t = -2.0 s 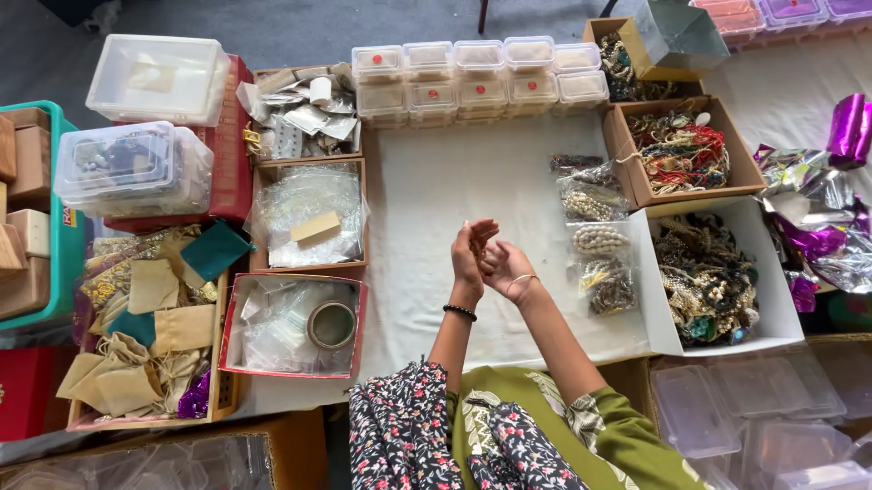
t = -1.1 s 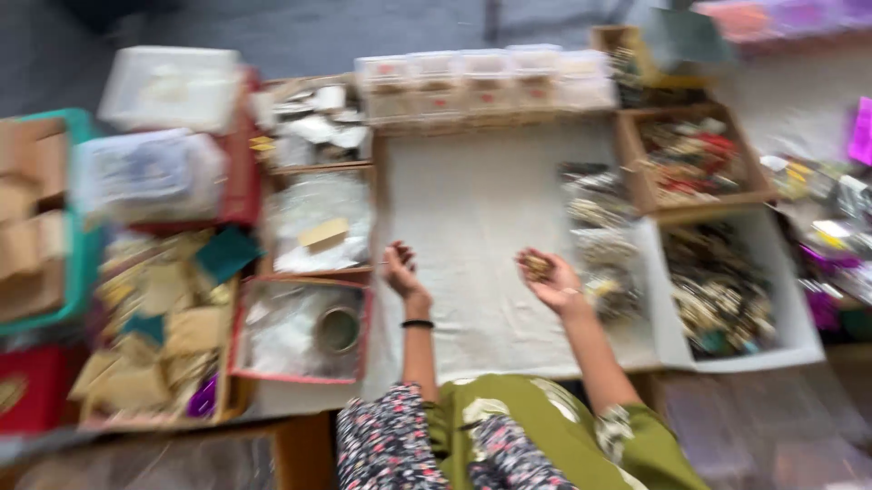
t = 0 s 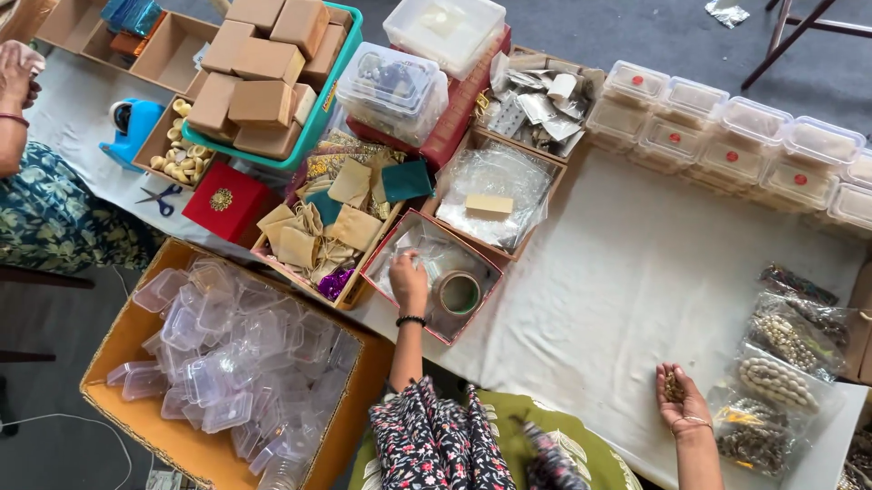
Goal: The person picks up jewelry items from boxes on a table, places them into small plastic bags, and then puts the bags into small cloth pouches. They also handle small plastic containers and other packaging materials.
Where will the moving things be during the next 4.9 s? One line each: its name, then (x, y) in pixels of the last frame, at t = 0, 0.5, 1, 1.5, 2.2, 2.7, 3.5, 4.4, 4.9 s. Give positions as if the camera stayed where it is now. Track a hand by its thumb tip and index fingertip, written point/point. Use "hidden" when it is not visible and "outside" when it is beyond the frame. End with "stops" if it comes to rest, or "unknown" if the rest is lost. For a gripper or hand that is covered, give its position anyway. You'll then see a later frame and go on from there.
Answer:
gold bead jewelry piece: (673, 387) (669, 382) (668, 385) hidden hidden hidden (650, 318) (623, 322) (605, 327)
small clear plastic bag: hidden (410, 260) (397, 265) (548, 300) (586, 331) (599, 331) (602, 327) (617, 323) (608, 320)
left hand: (422, 263)/(420, 254) (435, 268)/(422, 269) (414, 271)/(410, 268) (547, 291)/(540, 287) (589, 324)/(575, 318) (581, 356)/(620, 323) (618, 352)/(616, 311) (633, 341)/(625, 307) (628, 336)/(616, 299)
right hand: (676, 368)/(676, 365) (674, 365)/(674, 363) (673, 369)/(673, 366) (571, 322)/(577, 310) (598, 329)/(593, 332) (591, 341)/(598, 348) (653, 316)/(648, 300) (650, 309)/(641, 293) (622, 331)/(628, 326)

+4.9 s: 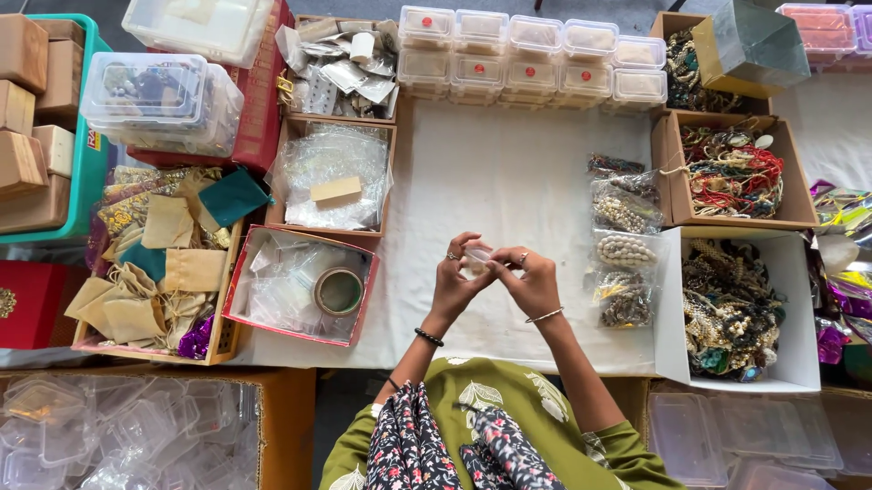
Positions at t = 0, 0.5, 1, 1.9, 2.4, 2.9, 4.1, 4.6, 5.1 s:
gold bead jewelry piece: (476, 267) (500, 266) (578, 244) (523, 266) (499, 277) (494, 280) (503, 269) (471, 288) (468, 287)
small clear plastic bag: (476, 260) (499, 260) (573, 244) (521, 263) (497, 271) (494, 275) (503, 269) (473, 283) (470, 284)
left hand: (496, 266)/(476, 238) (470, 266)/(467, 265) (427, 238)/(492, 241) (484, 268)/(493, 251) (487, 268)/(492, 255) (485, 258)/(494, 259) (455, 271)/(465, 264) (460, 287)/(465, 279) (465, 282)/(465, 272)
right hand: (490, 265)/(493, 258) (507, 250)/(514, 244) (565, 249)/(565, 232) (527, 254)/(513, 254) (512, 265)/(506, 261) (508, 262)/(504, 263) (519, 263)/(515, 258) (481, 280)/(477, 265) (477, 288)/(474, 269)

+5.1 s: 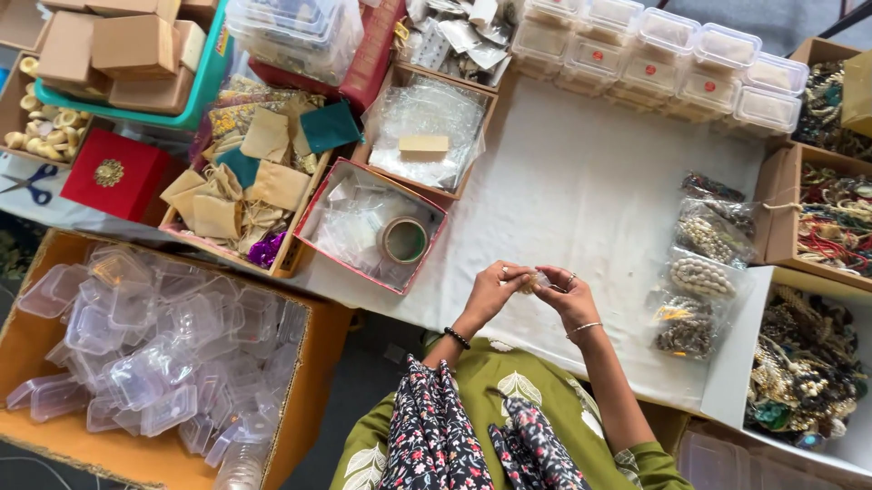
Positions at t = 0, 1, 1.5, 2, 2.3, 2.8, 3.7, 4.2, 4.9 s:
gold bead jewelry piece: (529, 284) (575, 269) (572, 271) (572, 270) (555, 278) (574, 294) (546, 267) hidden hidden
small clear plastic bag: (531, 282) (575, 269) (572, 271) (571, 270) (555, 278) (574, 294) (546, 266) hidden hidden
beige drawstring cloth pouch: hidden hidden hidden (228, 181) (294, 156) (247, 147) (523, 247) (530, 250) (541, 258)
beige cloth pouch: hidden hidden hidden hidden (260, 182) (264, 197) (269, 218) stops
left hand: (528, 278)/(529, 269) (306, 226)/(299, 223) (249, 200)/(220, 207) (262, 203)/(251, 191) (310, 169)/(295, 158) (246, 164)/(240, 156) (530, 267)/(530, 259) (540, 260)/(539, 254) (553, 270)/(552, 268)
right hand: (538, 287)/(538, 268) (587, 269)/(585, 269) (585, 272)/(584, 270) (585, 270)/(584, 269) (565, 276)/(568, 271) (585, 298)/(589, 291) (560, 275)/(559, 269) (551, 271)/(553, 267) (570, 258)/(568, 246)

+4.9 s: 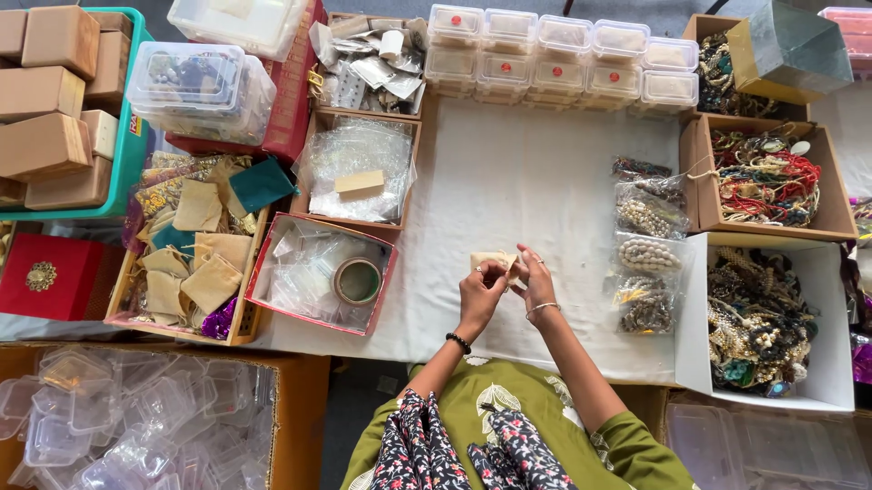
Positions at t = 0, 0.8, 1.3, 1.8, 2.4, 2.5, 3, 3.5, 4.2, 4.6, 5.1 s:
beige drawstring cloth pouch: (493, 264) (525, 255) (499, 272) (497, 280) (501, 274) (500, 274) (504, 268) (505, 266) (506, 264) (512, 267) (519, 256)
left hand: (506, 273)/(505, 271) (471, 270)/(488, 274) (481, 269)/(479, 252) (478, 301)/(471, 278) (467, 304)/(466, 288) (461, 296)/(462, 292) (503, 284)/(501, 282) (489, 302)/(500, 287) (500, 258)/(484, 248) (466, 269)/(466, 263) (244, 393)/(245, 385)
right hand: (521, 257)/(518, 246) (536, 267)/(541, 254) (533, 283)/(522, 270) (531, 278)/(523, 276) (529, 287)/(525, 283) (523, 284)/(520, 280) (514, 290)/(507, 266) (520, 283)/(517, 272) (519, 262)/(526, 248) (516, 268)/(517, 262) (526, 258)/(526, 254)

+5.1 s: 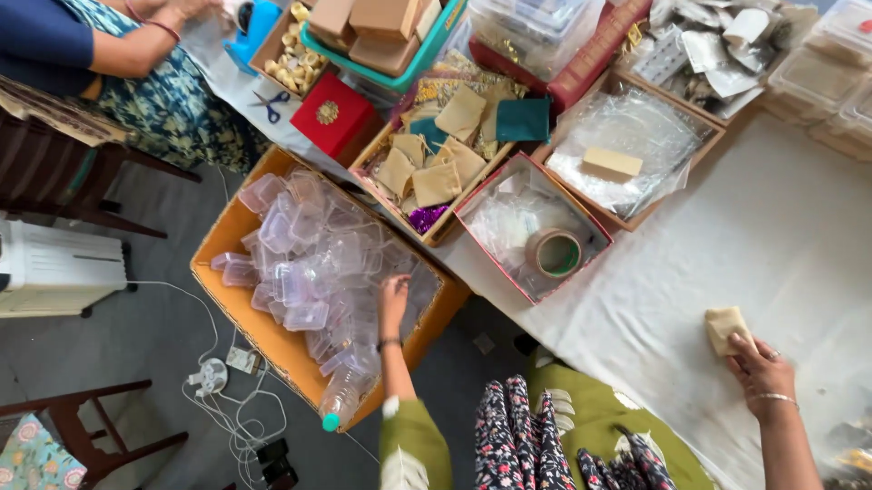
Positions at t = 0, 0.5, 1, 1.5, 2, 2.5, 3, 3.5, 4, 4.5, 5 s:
beige drawstring cloth pouch: (728, 329) (727, 342) (714, 334) (706, 329) hidden hidden hidden hidden hidden hidden hidden
small clear plastic container with lid: hidden (425, 232) (715, 326) (710, 342) (717, 332) (714, 332) (715, 331) (718, 330) (713, 329) (712, 333) (709, 348)
left hand: (409, 283)/(411, 277) (440, 263)/(438, 256) (706, 370)/(738, 369) (679, 356)/(711, 344) (699, 316)/(724, 289) (694, 318)/(712, 297) (697, 308)/(705, 291) (704, 314)/(706, 293) (699, 312)/(697, 293) (693, 304)/(704, 300) (689, 308)/(678, 297)
right hand: (737, 338)/(738, 333) (738, 351)/(739, 340) (736, 342)/(736, 335) (721, 333)/(738, 338) (742, 345)/(766, 321) (737, 354)/(750, 328) (739, 352)/(758, 324) (744, 349)/(758, 332) (743, 347)/(758, 331) (741, 348)/(745, 327) (726, 356)/(744, 347)

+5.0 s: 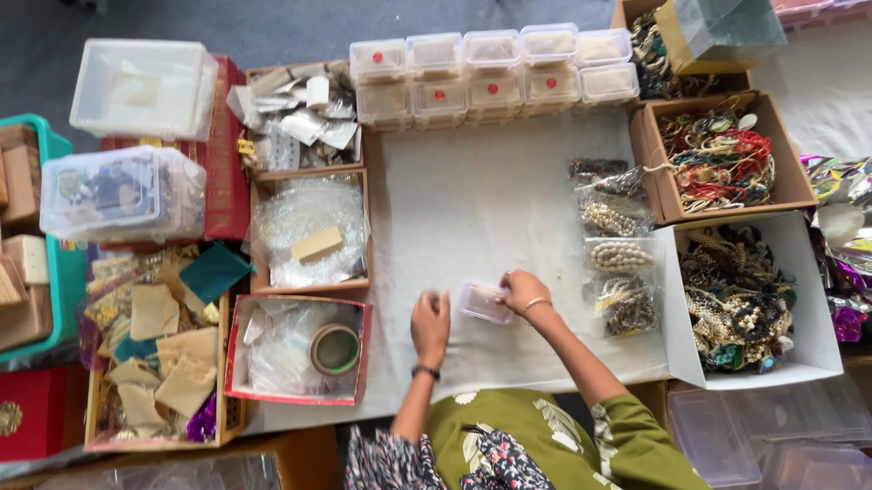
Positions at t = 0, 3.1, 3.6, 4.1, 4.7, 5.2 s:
green bead necklace: hidden hidden hidden hidden (732, 107) (510, 290)
right hand: (498, 299)/(501, 283) (735, 155)/(738, 151) (704, 158)/(701, 152) (692, 152)/(682, 135) (801, 90)/(808, 76) (538, 282)/(533, 269)

